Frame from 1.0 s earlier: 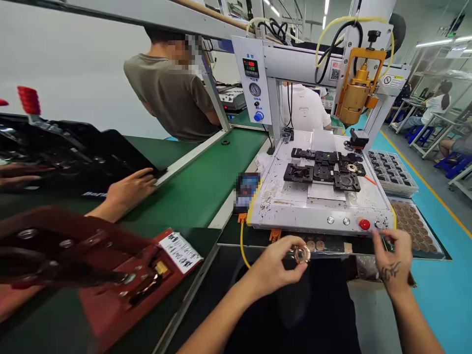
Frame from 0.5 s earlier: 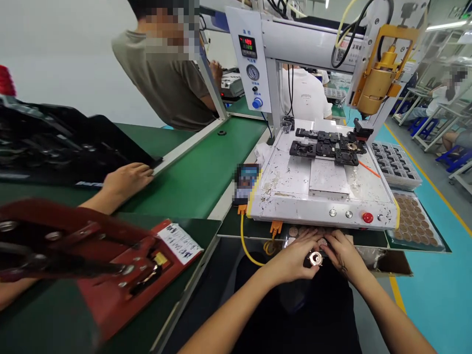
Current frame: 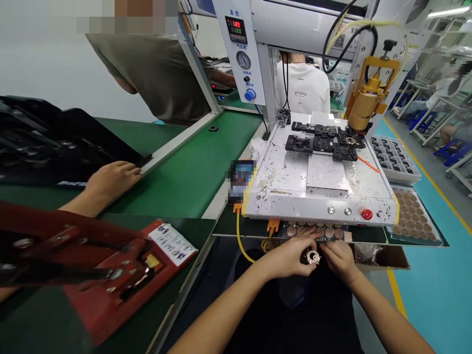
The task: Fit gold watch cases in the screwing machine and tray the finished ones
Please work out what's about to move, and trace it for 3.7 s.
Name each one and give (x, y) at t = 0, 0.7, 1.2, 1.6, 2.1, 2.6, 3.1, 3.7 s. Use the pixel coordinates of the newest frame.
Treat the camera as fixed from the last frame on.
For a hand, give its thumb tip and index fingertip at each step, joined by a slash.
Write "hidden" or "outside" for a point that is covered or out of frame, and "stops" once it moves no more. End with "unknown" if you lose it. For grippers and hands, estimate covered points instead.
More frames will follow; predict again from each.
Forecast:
gold watch case: (313, 258) (319, 245) (309, 255) (307, 261) (307, 265) (310, 267) (311, 267) (301, 259)
round case back disc: hidden (345, 248) (334, 254) (330, 264) (316, 266) (311, 268) (312, 268) (302, 259)
left hand: (311, 269)/(318, 256) (322, 256)/(322, 241) (308, 251)/(314, 239) (304, 261)/(312, 244) (303, 264)/(312, 246) (305, 265)/(314, 245) (311, 274)/(317, 248) (301, 268)/(292, 242)
right hand: (325, 250)/(318, 250) (347, 246)/(342, 241) (336, 250)/(335, 252) (334, 258)/(338, 269) (322, 261)/(327, 270) (316, 262)/(321, 272) (317, 264)/(322, 273) (306, 259)/(310, 264)

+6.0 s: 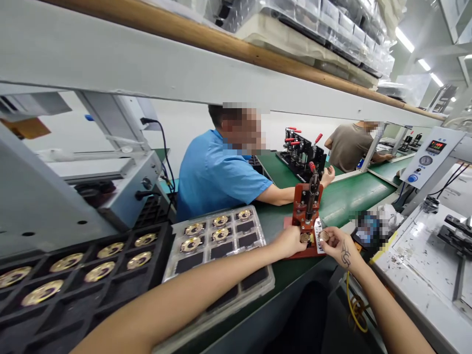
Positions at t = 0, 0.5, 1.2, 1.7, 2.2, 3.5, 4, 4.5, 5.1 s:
gold watch case: (324, 236) (305, 239) (306, 242) stops
gold watch case: (304, 237) (271, 237) (272, 252) (308, 266) (331, 275) outside outside outside hidden
gold watch case: (221, 234) (221, 234) (221, 234) (221, 234) (221, 234) (221, 234) (218, 238) (312, 245) outside
round case back disc: (324, 236) (304, 239) hidden hidden hidden hidden hidden hidden hidden
red-handled toggle press lever: (312, 167) (312, 167) (321, 189) (318, 211) stops
left hand: (309, 247)/(311, 241) (275, 244)/(276, 236) (271, 259)/(282, 246) (300, 274)/(312, 260) (319, 285)/(332, 270) (11, 301)/outside (221, 232)/(217, 229) (303, 244)/(305, 247) outside
right hand: (321, 242)/(321, 235) (300, 246)/(299, 241) (328, 187)/(312, 180) (332, 240)/(324, 218) (334, 270)/(325, 269) unknown

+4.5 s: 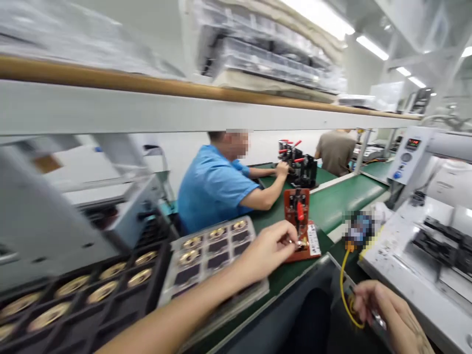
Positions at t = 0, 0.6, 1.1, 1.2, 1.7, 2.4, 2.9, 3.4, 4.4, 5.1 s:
gold watch case: hidden outside outside outside outside outside outside (420, 341) (418, 348) (436, 348)
gold watch case: (296, 243) outside outside hidden outside outside outside stops
left hand: (291, 243)/(292, 245) (467, 312)/(460, 322) outside outside outside outside (468, 292)/outside (401, 349)/(417, 339) outside outside/(428, 349)
right hand: (374, 283)/(353, 289) (449, 320)/(447, 295) outside outside outside outside outside outside outside outside

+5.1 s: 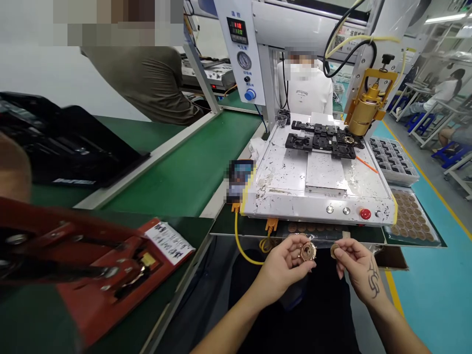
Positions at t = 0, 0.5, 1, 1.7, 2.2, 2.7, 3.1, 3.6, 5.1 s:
gold watch case: (308, 253) (302, 261) (300, 267) (302, 269) (302, 271) (304, 271) (306, 271) (306, 271) (289, 268)
round case back disc: (335, 252) (327, 258) (324, 269) (322, 270) (313, 270) (305, 273) (306, 274) (307, 273) (289, 268)
left hand: (314, 264)/(309, 245) (298, 258)/(305, 246) (295, 268)/(306, 249) (295, 269)/(306, 250) (295, 271)/(307, 251) (298, 273)/(309, 250) (300, 272)/(313, 249) (305, 278)/(312, 251) (288, 270)/(290, 272)
right hand: (336, 249)/(335, 246) (330, 253)/(331, 259) (326, 262)/(332, 273) (325, 262)/(332, 272) (318, 263)/(323, 273) (311, 266)/(318, 276) (312, 266)/(318, 275) (312, 267)/(317, 278) (294, 280)/(284, 255)

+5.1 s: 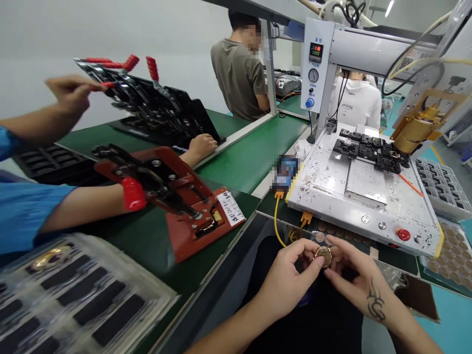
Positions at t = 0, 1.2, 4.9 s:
gold watch case: (323, 257) (244, 214) (204, 226)
gold watch case: (49, 259) hidden (62, 303)
round case back disc: (323, 257) (240, 216) hidden
left hand: (322, 258)/(322, 260) (41, 148)/(61, 155) (54, 302)/(58, 310)
right hand: (326, 269)/(321, 243) (237, 226)/(235, 212) (266, 272)/(262, 262)

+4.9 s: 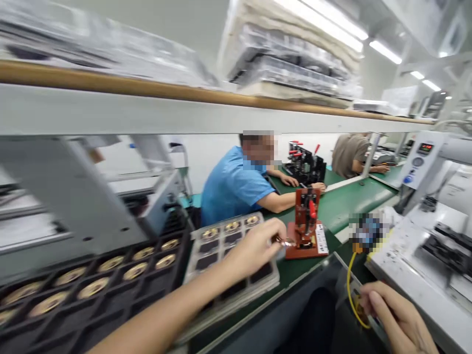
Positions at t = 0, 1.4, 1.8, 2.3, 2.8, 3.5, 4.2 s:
gold watch case: hidden outside outside outside outside (398, 321) (405, 346)
gold watch case: (285, 242) hidden outside outside outside outside outside
left hand: (280, 240)/(281, 244) outside outside outside outside (394, 330)/(404, 319) outside/(412, 351)
right hand: (367, 296)/(359, 289) outside outside outside outside outside (417, 349)/(408, 330)

